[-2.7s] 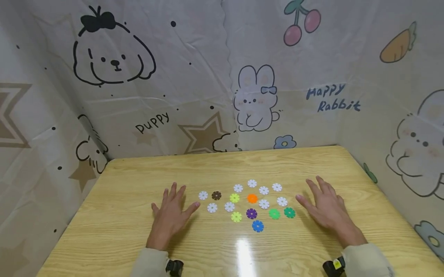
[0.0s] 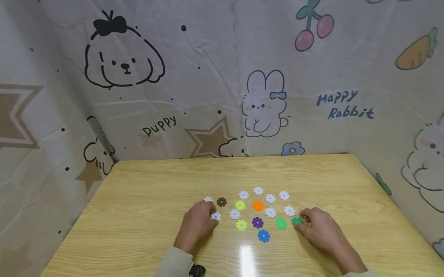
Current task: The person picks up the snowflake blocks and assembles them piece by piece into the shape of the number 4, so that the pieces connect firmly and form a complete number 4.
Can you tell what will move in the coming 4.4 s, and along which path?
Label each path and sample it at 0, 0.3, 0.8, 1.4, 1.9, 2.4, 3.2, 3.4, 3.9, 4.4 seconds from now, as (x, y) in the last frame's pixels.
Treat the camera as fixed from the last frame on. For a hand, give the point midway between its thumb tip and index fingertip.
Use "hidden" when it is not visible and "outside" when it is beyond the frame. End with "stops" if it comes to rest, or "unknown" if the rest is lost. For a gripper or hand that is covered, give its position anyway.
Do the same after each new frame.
white snowflake block: (216, 217) (217, 220) (217, 219) (221, 217) (231, 218) (238, 221) (245, 222) stops
dark green snowflake block: (297, 222) (296, 223) (297, 222) (297, 224) (292, 219) (275, 217) (257, 218) (256, 219) (252, 220) (251, 222)
left hand: (217, 215) (217, 217) (217, 219) (222, 216) (233, 218) (239, 220) (243, 221) stops
right hand: (294, 218) (293, 219) (293, 220) (294, 224) (289, 218) (272, 217) (256, 218) (254, 218) (253, 219) (251, 222)

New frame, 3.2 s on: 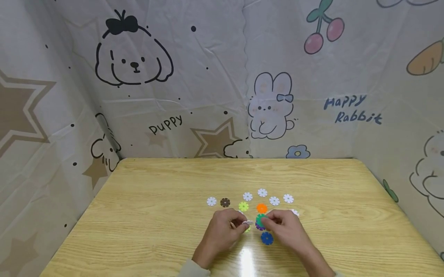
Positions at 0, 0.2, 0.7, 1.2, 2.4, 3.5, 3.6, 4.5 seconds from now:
white snowflake block: (248, 223) (249, 222) (247, 222) (247, 223) (238, 221) (232, 218) stops
dark green snowflake block: (261, 220) (260, 221) (256, 221) (255, 223) (246, 220) (241, 218) stops
left hand: (247, 222) (247, 222) (247, 222) (247, 224) (239, 221) (235, 220) stops
right hand: (260, 219) (258, 219) (257, 221) (254, 223) (255, 221) (264, 235) (264, 236) (268, 236)

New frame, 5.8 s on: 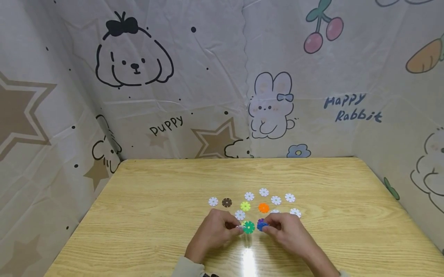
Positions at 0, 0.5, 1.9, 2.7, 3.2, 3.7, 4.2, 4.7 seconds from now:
dark green snowflake block: (249, 227) (249, 228) (247, 230) (243, 234) (239, 234) (236, 231) stops
blue snowflake block: (262, 226) (260, 227) (255, 228) (250, 230) (246, 227) (243, 224) stops
right hand: (260, 227) (258, 228) (255, 228) (248, 229) (251, 225) (257, 222) (260, 222) (260, 224)

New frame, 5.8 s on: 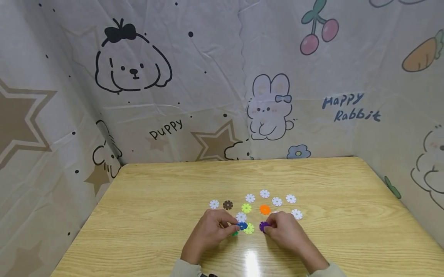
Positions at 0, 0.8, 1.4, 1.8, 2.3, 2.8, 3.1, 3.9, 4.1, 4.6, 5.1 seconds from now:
dark green snowflake block: (235, 233) (239, 234) (241, 232) (241, 232) (241, 232) (241, 232) (237, 228) (231, 227) (230, 228) (227, 228) (224, 228)
blue snowflake block: (242, 225) (246, 226) (247, 225) (248, 224) (249, 225) (249, 224) (245, 223) (236, 218) (235, 217) (233, 216) (230, 216)
purple snowflake block: (264, 227) (259, 222) (255, 220) (255, 221) (256, 222) (255, 222) (251, 222) (242, 215) (241, 214) (238, 214) (235, 214)
left hand: (239, 225) (243, 225) (243, 224) (244, 223) (245, 223) (246, 222) (242, 222) (237, 218) (235, 218) (233, 218) (229, 217)
right hand: (263, 228) (259, 222) (257, 221) (257, 222) (256, 224) (255, 223) (251, 222) (250, 219) (249, 221) (247, 224) (246, 226)

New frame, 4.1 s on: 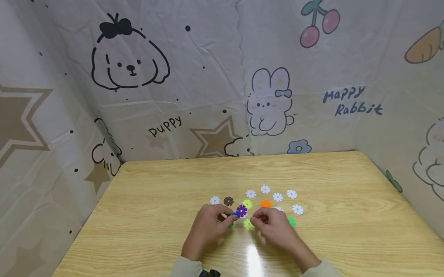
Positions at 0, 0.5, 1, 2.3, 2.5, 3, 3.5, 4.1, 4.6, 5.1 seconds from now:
blue snowflake block: (235, 214) (233, 213) (230, 213) (230, 214) (231, 214) (233, 218) (234, 219) (237, 221) stops
purple snowflake block: (241, 211) (239, 211) (236, 211) (236, 211) (236, 212) (238, 215) (241, 217) (243, 219) stops
yellow snowflake block: (248, 224) (248, 224) (247, 223) (250, 226) (251, 226) (254, 225) (256, 216) (253, 214) stops
right hand: (249, 217) (248, 220) (246, 223) (249, 226) (252, 225) (254, 227) (256, 216) (253, 214) stops

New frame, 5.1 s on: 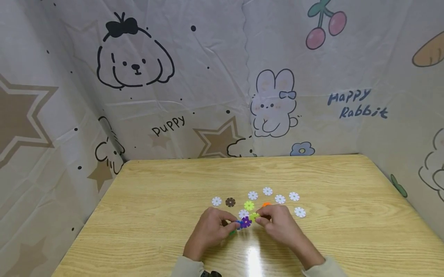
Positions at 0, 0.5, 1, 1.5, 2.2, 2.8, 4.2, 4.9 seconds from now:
dark green snowflake block: (232, 232) (230, 233) (227, 233) (224, 234) (220, 234) (218, 232) (212, 231) (213, 231)
blue snowflake block: (240, 224) (237, 221) (234, 223) (231, 228) (226, 228) (223, 226) (218, 224) (219, 224)
purple snowflake block: (246, 222) (244, 219) (240, 220) (236, 224) (231, 221) (227, 219) (222, 218) (223, 218)
yellow snowflake block: (254, 216) (252, 215) (247, 215) (242, 216) (235, 213) (232, 209) (227, 208) (228, 209)
left hand: (239, 222) (238, 219) (235, 219) (238, 217) (233, 213) (229, 210) (224, 209) (225, 209)
right hand: (254, 218) (252, 216) (248, 218) (244, 219) (241, 212) (244, 210) (241, 213) (245, 213)

